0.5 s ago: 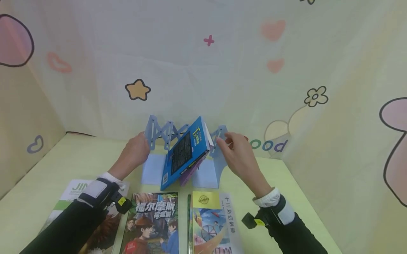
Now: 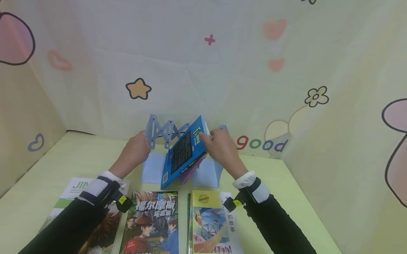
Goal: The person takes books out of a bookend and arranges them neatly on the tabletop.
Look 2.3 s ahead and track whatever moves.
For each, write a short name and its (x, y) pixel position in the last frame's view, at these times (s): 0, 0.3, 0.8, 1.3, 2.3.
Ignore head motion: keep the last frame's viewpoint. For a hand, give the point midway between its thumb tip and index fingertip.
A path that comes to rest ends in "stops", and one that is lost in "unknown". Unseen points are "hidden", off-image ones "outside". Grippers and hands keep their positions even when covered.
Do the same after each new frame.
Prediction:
bright blue book with rabbit cover: (185, 152) (184, 152) (181, 150) (180, 151) (191, 159)
right hand: (207, 138) (204, 140) (198, 136) (195, 142) (207, 161)

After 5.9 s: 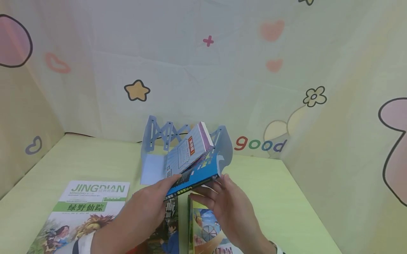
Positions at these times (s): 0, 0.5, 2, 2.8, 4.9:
bright blue book with rabbit cover: (193, 178) (178, 180) (123, 196) (92, 198) hidden
left hand: (179, 184) (172, 172) (114, 171) (86, 178) unknown
right hand: (215, 164) (218, 159) (231, 139) (229, 141) (229, 143)

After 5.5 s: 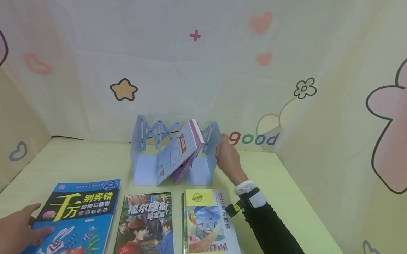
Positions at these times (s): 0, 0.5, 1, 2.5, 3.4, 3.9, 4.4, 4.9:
pale blue book with red title banner: (177, 152) (177, 152) (177, 152) (186, 140) (179, 137) (174, 139) (161, 150) (153, 159)

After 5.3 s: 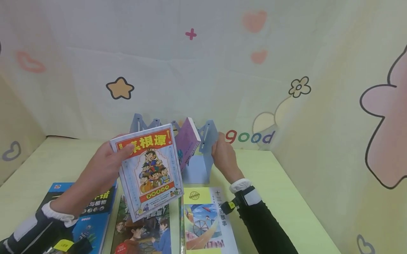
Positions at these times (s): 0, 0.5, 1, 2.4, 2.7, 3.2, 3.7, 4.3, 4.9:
pale blue book with red title banner: (150, 171) (155, 183) (159, 191) (169, 203) (170, 202) (172, 200) (161, 210) (152, 216) (146, 220)
left hand: (145, 140) (149, 147) (151, 151) (160, 159) (161, 161) (146, 176) (141, 187) (133, 189) (126, 152)
right hand: (218, 138) (216, 137) (219, 146) (182, 187) (184, 186) (189, 183) (178, 191) (169, 198) (164, 207)

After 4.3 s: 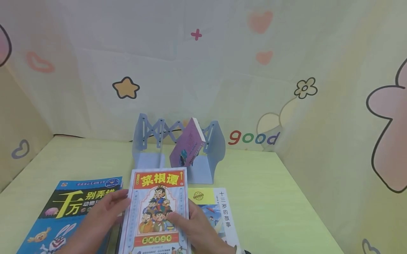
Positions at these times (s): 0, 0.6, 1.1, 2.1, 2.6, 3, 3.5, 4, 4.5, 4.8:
pale blue book with red title banner: (156, 215) (150, 219) (149, 221) (148, 224) stops
left hand: (138, 188) (131, 151) (137, 135) (144, 135) stops
right hand: (174, 198) (168, 206) (167, 210) (164, 214) (164, 221) unknown

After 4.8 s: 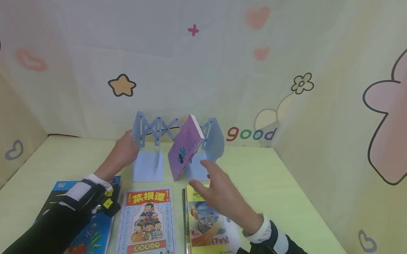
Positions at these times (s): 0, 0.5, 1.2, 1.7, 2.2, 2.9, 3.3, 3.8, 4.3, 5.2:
small purple book: (186, 148) (186, 148) (185, 148) (184, 148) (184, 149) (183, 156) (185, 158) (189, 158) (198, 156) (189, 173)
left hand: (143, 135) (143, 135) (142, 135) (142, 135) (142, 134) (142, 135) (143, 134) (143, 135) (143, 128) (190, 186)
right hand: (199, 168) (216, 132) (200, 125) (193, 133) (197, 136) (194, 154) (197, 158) (203, 157) (215, 155) (211, 166)

